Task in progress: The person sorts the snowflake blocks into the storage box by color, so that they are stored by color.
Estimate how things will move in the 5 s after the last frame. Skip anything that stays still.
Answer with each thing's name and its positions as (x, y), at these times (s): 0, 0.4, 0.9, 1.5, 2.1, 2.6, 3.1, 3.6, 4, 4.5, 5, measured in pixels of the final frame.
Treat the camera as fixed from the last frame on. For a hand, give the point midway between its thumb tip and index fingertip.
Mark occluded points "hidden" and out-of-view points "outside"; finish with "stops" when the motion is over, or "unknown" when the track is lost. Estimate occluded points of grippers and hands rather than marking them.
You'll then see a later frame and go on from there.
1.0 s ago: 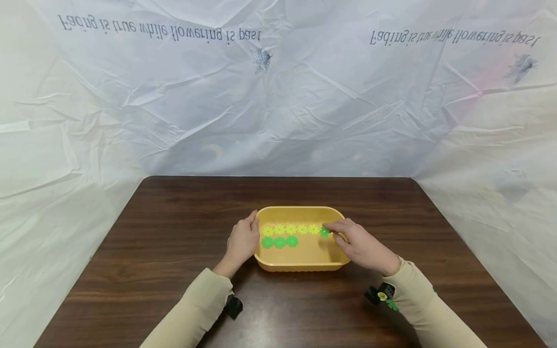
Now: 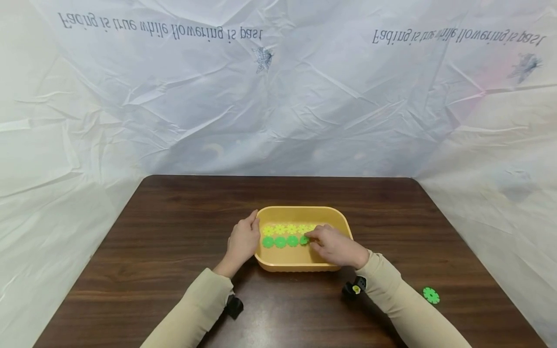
right hand: (309, 242) (310, 243) (309, 245) (312, 237) (342, 229) (390, 240) (421, 266) (430, 292) (440, 303) (436, 294) (436, 296)

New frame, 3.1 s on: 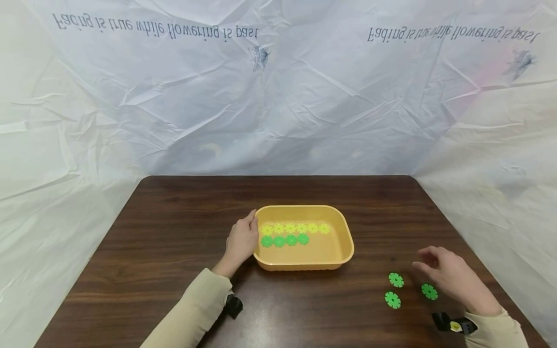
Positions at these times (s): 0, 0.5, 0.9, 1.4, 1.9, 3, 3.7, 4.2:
green snowflake block: (429, 291) (429, 291) (429, 291) (432, 291) (432, 289) (425, 277) (393, 243) (363, 219)
right hand: (419, 264) (428, 289) (438, 300) (434, 291) (434, 293) (425, 274) (399, 244) (371, 227)

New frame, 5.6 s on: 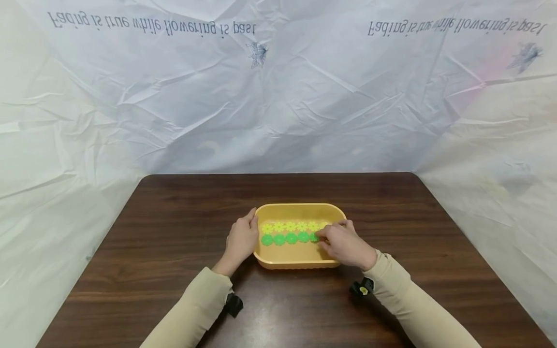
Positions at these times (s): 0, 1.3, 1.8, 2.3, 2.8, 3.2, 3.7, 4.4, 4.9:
right hand: (321, 248) (317, 243) (340, 223) (377, 240) (394, 264) (396, 274) stops

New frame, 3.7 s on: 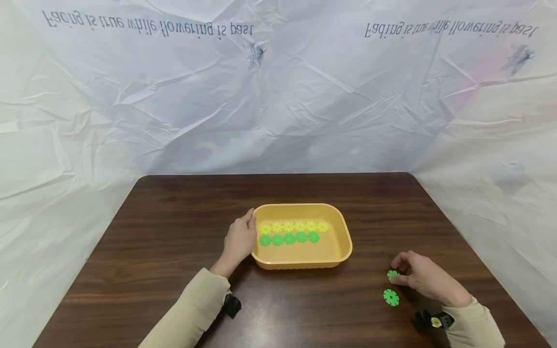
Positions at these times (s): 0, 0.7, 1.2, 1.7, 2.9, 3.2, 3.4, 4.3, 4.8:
green snowflake block: (393, 276) (391, 274) (391, 275) (383, 257) (334, 229) (326, 237) stops
right hand: (395, 279) (395, 278) (393, 275) (383, 254) (335, 231) (329, 238) (328, 240) (332, 250) (331, 251)

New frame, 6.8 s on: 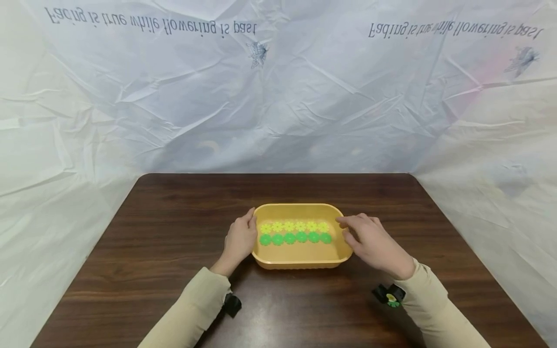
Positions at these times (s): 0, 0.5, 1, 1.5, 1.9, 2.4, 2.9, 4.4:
green snowflake block: (393, 302) (393, 302) (393, 302) (387, 291) (386, 290) (385, 290) (385, 290) (345, 236)
right hand: (342, 230) (381, 273) (387, 297) (389, 297) (392, 298) (391, 299) (390, 299) (349, 241)

